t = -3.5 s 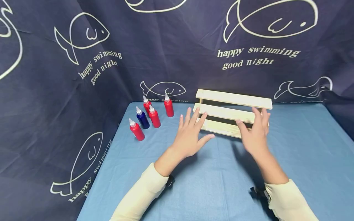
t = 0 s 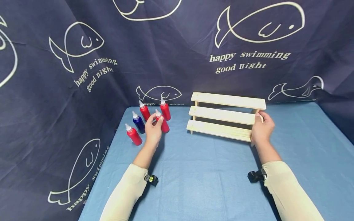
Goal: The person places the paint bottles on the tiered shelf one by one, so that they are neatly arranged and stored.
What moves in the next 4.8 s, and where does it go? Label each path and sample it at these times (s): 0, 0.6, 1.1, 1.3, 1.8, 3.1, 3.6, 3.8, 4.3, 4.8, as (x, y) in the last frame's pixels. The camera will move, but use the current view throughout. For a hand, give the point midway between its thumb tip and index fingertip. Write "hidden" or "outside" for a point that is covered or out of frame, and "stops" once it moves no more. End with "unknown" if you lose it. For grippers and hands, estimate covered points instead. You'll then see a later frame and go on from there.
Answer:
red paint bottle: (163, 123) (175, 120) (185, 119) (191, 116) (206, 115) (237, 114) (247, 114) (249, 112) (252, 109) (252, 108)
left hand: (163, 116) (175, 112) (186, 110) (192, 109) (207, 107) (242, 105) (255, 108) (256, 105) (259, 102) (258, 103)

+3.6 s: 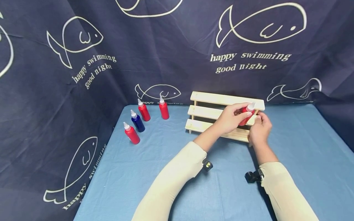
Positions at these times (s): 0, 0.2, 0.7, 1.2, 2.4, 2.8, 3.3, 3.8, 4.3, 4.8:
red paint bottle: (247, 115) (248, 113) (251, 109) stops
left hand: (255, 108) (256, 106) (259, 103) (258, 103) (216, 101) (191, 101) (176, 105) (166, 105) stops

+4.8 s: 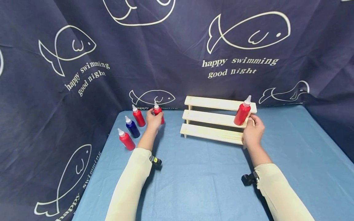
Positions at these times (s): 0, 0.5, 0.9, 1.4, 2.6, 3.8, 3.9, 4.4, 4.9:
red paint bottle: (159, 114) (160, 114) (163, 116) (166, 114) (173, 110) (189, 111) (191, 111) (200, 115) (208, 116)
left hand: (160, 111) (165, 111) (167, 110) (170, 109) (177, 104) (195, 107) (197, 107) (206, 111) (214, 113)

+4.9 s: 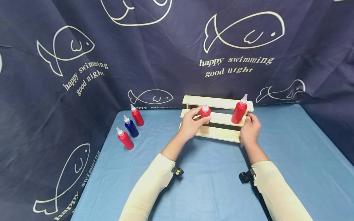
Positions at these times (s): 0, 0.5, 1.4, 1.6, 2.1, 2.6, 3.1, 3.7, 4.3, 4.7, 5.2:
red paint bottle: (205, 114) (211, 115) (217, 113) (217, 113) (217, 110) stops
left hand: (212, 112) (219, 111) (225, 110) (225, 110) (224, 107) (222, 107) (222, 108) (221, 108) (221, 109) (218, 110) (216, 111)

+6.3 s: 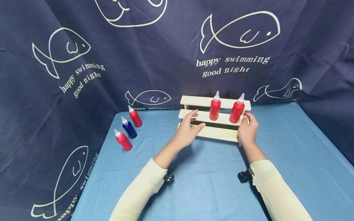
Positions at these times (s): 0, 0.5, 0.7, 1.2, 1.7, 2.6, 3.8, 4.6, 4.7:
red paint bottle: (123, 141) (123, 141) (123, 141) (123, 141) (123, 141) (123, 141) (126, 142) (133, 141) (134, 140)
left hand: (204, 117) (196, 120) (191, 122) (176, 125) (156, 124) (122, 120) (129, 140) (135, 134) (136, 133)

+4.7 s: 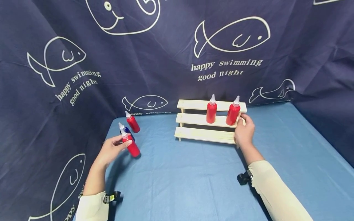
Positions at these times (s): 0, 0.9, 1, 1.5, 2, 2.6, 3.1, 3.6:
red paint bottle: (131, 145) (137, 142) (138, 141) (143, 138) (154, 134) (167, 126) (175, 122) (181, 119)
left hand: (133, 138) (139, 132) (140, 132) (144, 129) (156, 125) (169, 117) (175, 115) (180, 112)

